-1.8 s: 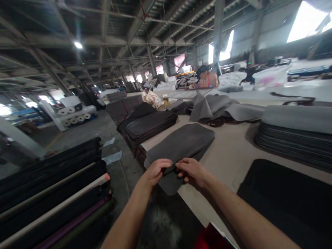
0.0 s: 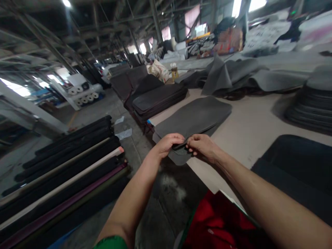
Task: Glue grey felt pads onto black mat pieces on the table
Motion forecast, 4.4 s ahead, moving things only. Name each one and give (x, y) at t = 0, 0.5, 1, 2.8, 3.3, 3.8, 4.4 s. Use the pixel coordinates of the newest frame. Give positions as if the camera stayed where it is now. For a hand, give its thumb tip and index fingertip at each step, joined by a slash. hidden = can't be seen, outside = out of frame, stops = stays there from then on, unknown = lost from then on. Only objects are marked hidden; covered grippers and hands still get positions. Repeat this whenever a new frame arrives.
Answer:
grey felt pad: (191, 121) (188, 118) (179, 91) (195, 150) (233, 166) (298, 188) outside
left hand: (185, 143)/(184, 142) (177, 131)/(176, 135) (153, 94)/(153, 97) (162, 162)/(160, 162) (179, 142)/(175, 143) unknown
right hand: (188, 145)/(188, 145) (189, 149)/(189, 148) (189, 151)/(190, 152) (259, 116)/(255, 106) outside unknown

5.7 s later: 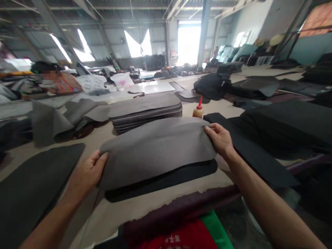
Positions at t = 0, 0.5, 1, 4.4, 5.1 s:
grey felt pad: (158, 150) (160, 127) (160, 160) (146, 169) (147, 166)
left hand: (108, 154)/(109, 159) (112, 124)/(112, 132) (114, 162)/(114, 166) (117, 170)/(115, 174) (106, 172)/(105, 162)
right hand: (204, 128)/(205, 131) (213, 124)/(214, 127) (198, 141)/(203, 144) unknown

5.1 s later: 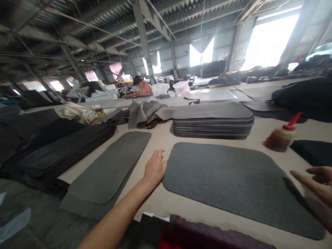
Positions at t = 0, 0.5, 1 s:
left hand: (165, 160)/(165, 152) (197, 169)/(195, 156) (185, 156)/(180, 147)

